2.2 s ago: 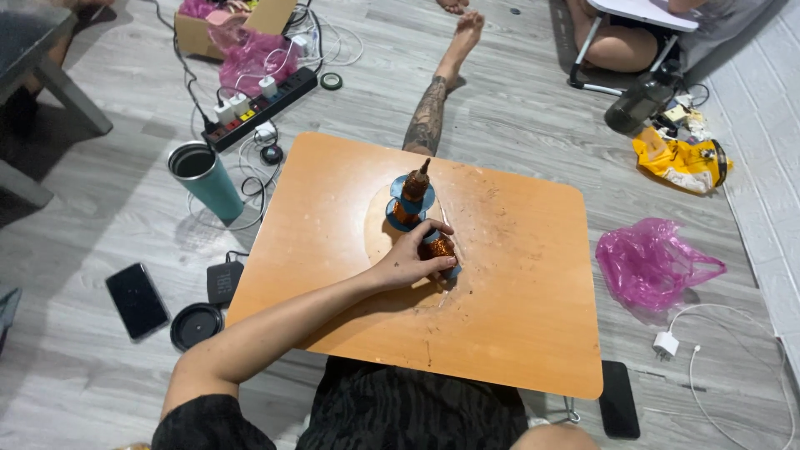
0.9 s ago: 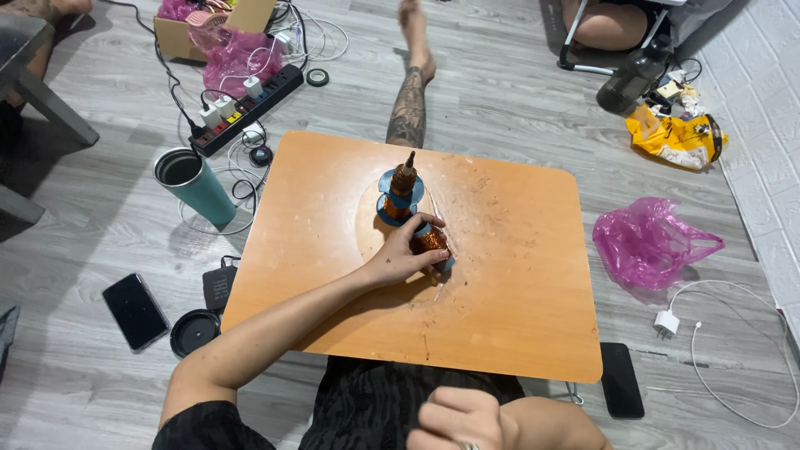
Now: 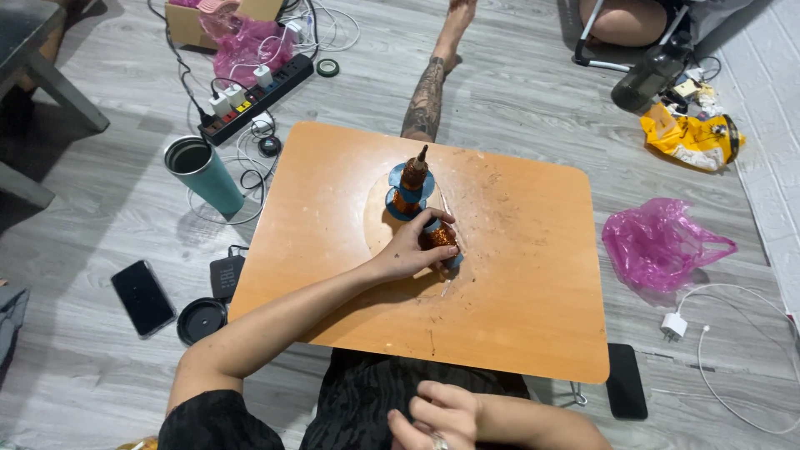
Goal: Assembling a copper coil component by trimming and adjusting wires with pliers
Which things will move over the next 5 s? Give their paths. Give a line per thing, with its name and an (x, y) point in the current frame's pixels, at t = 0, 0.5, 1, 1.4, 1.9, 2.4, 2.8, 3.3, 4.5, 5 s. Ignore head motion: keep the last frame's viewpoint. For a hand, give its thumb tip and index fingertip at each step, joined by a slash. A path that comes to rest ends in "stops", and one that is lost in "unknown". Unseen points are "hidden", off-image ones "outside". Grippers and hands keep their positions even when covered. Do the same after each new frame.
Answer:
left hand: (454, 252)/(454, 224) (461, 255)/(446, 207) (455, 252)/(442, 202) (456, 242)/(436, 199) (460, 244)/(437, 206) (455, 247)/(440, 207) (466, 270)/(461, 222) (463, 264)/(451, 220) (463, 259)/(449, 219) (460, 258)/(446, 219)
right hand: (431, 427)/(408, 430) (478, 237)/(454, 225) (453, 211)/(444, 200) (450, 140)/(450, 124) (560, 136)/(589, 93) (519, 173)/(519, 170) (513, 184)/(512, 184) (502, 192)/(501, 193) (496, 198)/(518, 169) (495, 199)/(517, 170)

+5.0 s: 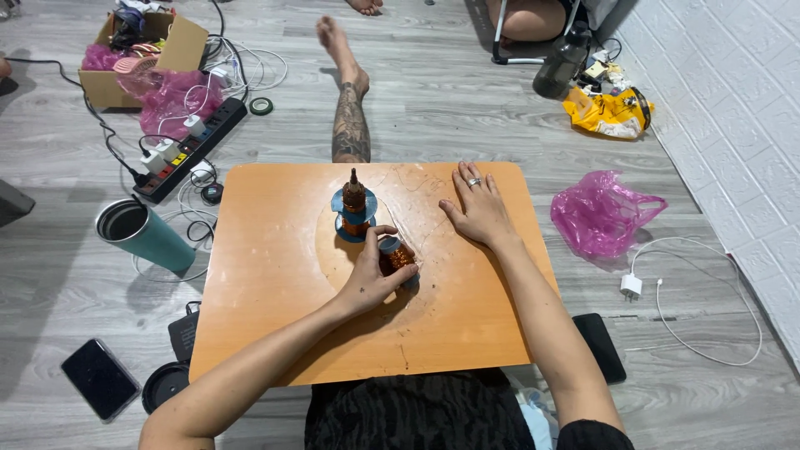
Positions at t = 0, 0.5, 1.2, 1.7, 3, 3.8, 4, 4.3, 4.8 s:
grey tube wound with copper wire: (396, 256) (397, 255) (392, 251) (394, 251) (419, 275) (410, 263) (417, 271) (417, 267) (400, 244)
left hand: (414, 267)/(394, 232) (413, 265)/(394, 232) (411, 261)/(388, 228) (412, 260)/(388, 229) (418, 287)/(420, 271) (415, 276)/(418, 248) (423, 285)/(429, 274) (420, 285)/(420, 271) (410, 255)/(411, 230)
right hand: (439, 203)/(455, 172) (439, 201)/(454, 172) (441, 221)/(429, 214) (414, 250)/(416, 246) (422, 253)/(423, 253) (420, 239)/(416, 237) (422, 230)/(420, 228) (422, 224)/(420, 224) (421, 249)/(418, 248)

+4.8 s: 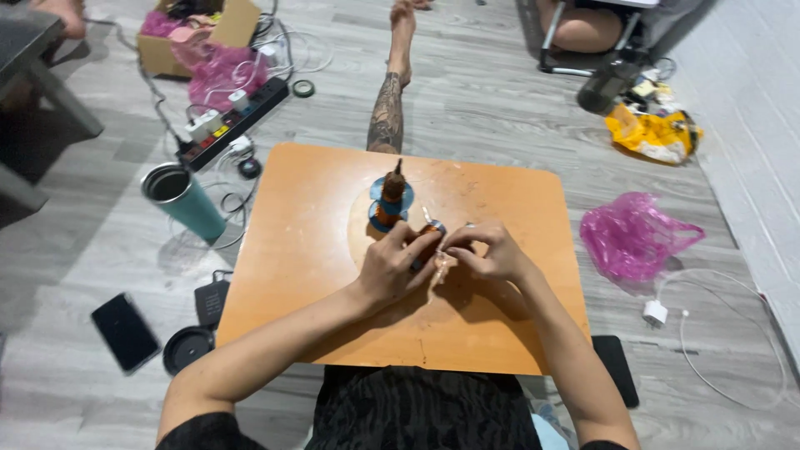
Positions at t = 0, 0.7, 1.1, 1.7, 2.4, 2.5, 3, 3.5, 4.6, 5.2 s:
grey tube wound with copper wire: (428, 243) (430, 258) (433, 261) (419, 242) (413, 241) (410, 237) (416, 228) (418, 245) (418, 250) (417, 257)
left hand: (435, 255)/(440, 230) (430, 270)/(428, 248) (439, 271)/(439, 250) (429, 257)/(431, 240) (423, 246)/(425, 229) (420, 244)/(419, 228) (425, 244)/(403, 220) (421, 239)/(420, 227) (433, 263)/(423, 235) (432, 272)/(421, 240)
right hand: (448, 250)/(445, 249) (435, 246)/(430, 239) (442, 235)/(441, 233) (434, 238)/(434, 241) (430, 238)/(430, 237) (429, 240)/(428, 238) (427, 245)/(427, 244) (428, 259)/(430, 228) (424, 261)/(424, 233) (423, 266)/(420, 230)

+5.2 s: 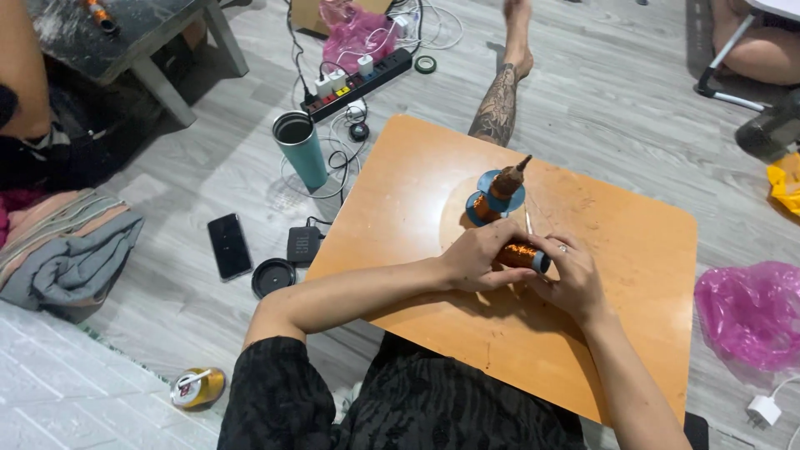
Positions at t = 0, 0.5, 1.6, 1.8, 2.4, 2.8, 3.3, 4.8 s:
left hand: (533, 276)/(529, 240) (532, 278)/(527, 243) (533, 273)/(532, 245) (527, 267)/(526, 244) (529, 265)/(525, 246) (530, 266)/(524, 247) (535, 286)/(515, 252) (531, 287)/(522, 250)
right hand: (522, 267)/(531, 230) (522, 269)/(530, 238) (515, 267)/(527, 234) (514, 270)/(522, 234) (517, 264)/(524, 231) (515, 265)/(523, 233) (518, 284)/(520, 242) (517, 275)/(520, 247)

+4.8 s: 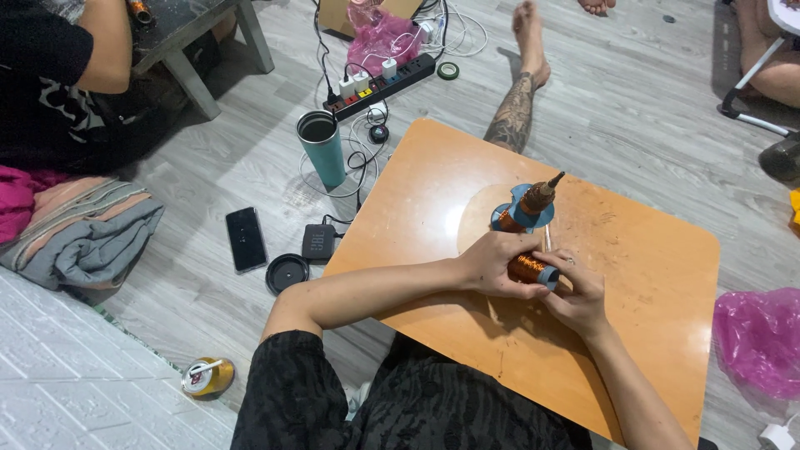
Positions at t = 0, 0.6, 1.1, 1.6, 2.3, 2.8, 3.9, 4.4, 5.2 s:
grey tube wound with copper wire: (531, 270) (534, 263) (529, 263) (530, 261) (538, 250) (533, 246) (543, 256) stops
left hand: (546, 293)/(538, 256) (548, 288)/(546, 247) (542, 283)/(538, 250) (544, 280)/(540, 249) (550, 272)/(552, 236) (546, 267)/(542, 231) (548, 268)/(551, 244) (550, 266)/(555, 239) (548, 271)/(555, 237)
right hand: (531, 280)/(537, 253) (532, 278)/(544, 247) (535, 271)/(539, 245) (535, 270)/(541, 245) (535, 266)/(550, 235) (544, 261)/(547, 233) (545, 267)/(539, 250) (539, 268)/(541, 246) (545, 263)/(541, 252)

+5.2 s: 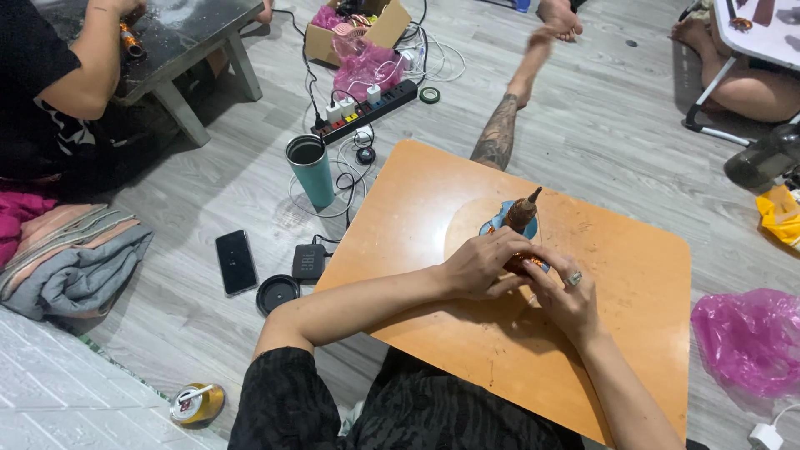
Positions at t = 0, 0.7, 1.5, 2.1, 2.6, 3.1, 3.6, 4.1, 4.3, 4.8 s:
red and black cutting pliers: hidden hidden hidden hidden hidden (161, 189) (204, 184) (436, 211) (458, 218) (456, 216)
left hand: (531, 281)/(536, 248) (525, 275)/(533, 250) (532, 280)/(534, 246) (509, 242)/(517, 208) (498, 217)/(499, 194) (289, 203)/(254, 172) (296, 163)/(276, 185) (457, 296)/(447, 264) (470, 323)/(473, 282) (519, 276)/(531, 257)
right hand: (528, 274)/(523, 263) (529, 270)/(524, 260) (530, 269)/(531, 252) (529, 271)/(521, 258) (527, 274)/(521, 259) (525, 272)/(518, 260) (529, 269)/(519, 260) (538, 268)/(530, 259) (541, 261)/(540, 250) (531, 268)/(537, 255)

